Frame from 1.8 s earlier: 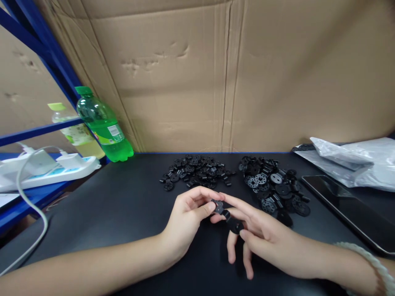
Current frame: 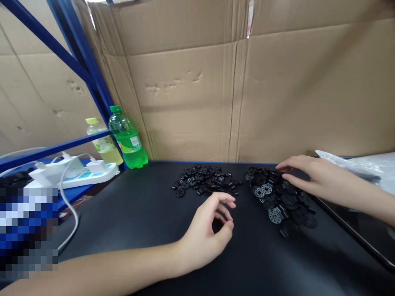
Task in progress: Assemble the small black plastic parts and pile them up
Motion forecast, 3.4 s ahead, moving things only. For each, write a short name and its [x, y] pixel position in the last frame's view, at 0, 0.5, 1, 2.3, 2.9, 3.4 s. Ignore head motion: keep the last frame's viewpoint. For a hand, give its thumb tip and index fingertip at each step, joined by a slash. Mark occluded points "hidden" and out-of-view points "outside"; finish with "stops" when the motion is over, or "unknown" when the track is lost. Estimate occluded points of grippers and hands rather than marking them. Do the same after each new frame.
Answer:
black hinged plastic disc part: [180, 192] [176, 190] hidden hidden [245, 232] [251, 227]
left hand: [230, 222]/[235, 205] [177, 194]/[189, 194] [187, 204]/[195, 203] [256, 245]/[255, 223] [256, 248]/[252, 231] [252, 237]/[247, 226]
right hand: [283, 174]/[277, 172] [272, 225]/[297, 249] [252, 231]/[268, 256] [240, 225]/[223, 220] [241, 224]/[233, 238] [247, 221]/[239, 239]

